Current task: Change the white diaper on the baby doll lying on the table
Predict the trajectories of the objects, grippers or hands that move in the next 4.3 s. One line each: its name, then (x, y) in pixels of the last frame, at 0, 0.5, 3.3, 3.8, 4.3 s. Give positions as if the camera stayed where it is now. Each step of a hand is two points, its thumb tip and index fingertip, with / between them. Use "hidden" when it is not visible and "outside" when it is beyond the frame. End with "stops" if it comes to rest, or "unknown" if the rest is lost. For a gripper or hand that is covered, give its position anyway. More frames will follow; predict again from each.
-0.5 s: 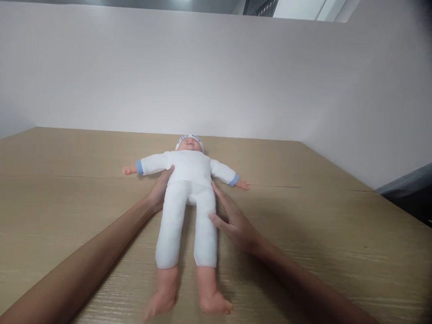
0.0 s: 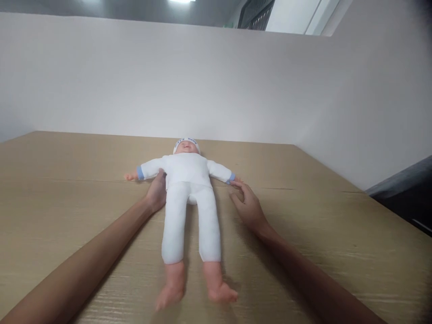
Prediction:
right hand: (231, 191)/(230, 184) (227, 200)/(224, 197) outside/(226, 299) (241, 237)/(217, 239) (221, 261)/(215, 254)

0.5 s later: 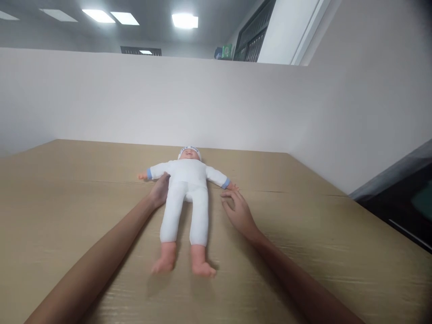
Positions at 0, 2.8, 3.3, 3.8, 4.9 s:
white disposable diaper: hidden outside (186, 289) (186, 290) outside
right hand: (224, 199)/(222, 197) (254, 285)/(219, 268) (232, 224)/(214, 229) (216, 241)/(213, 242) outside/(161, 317)

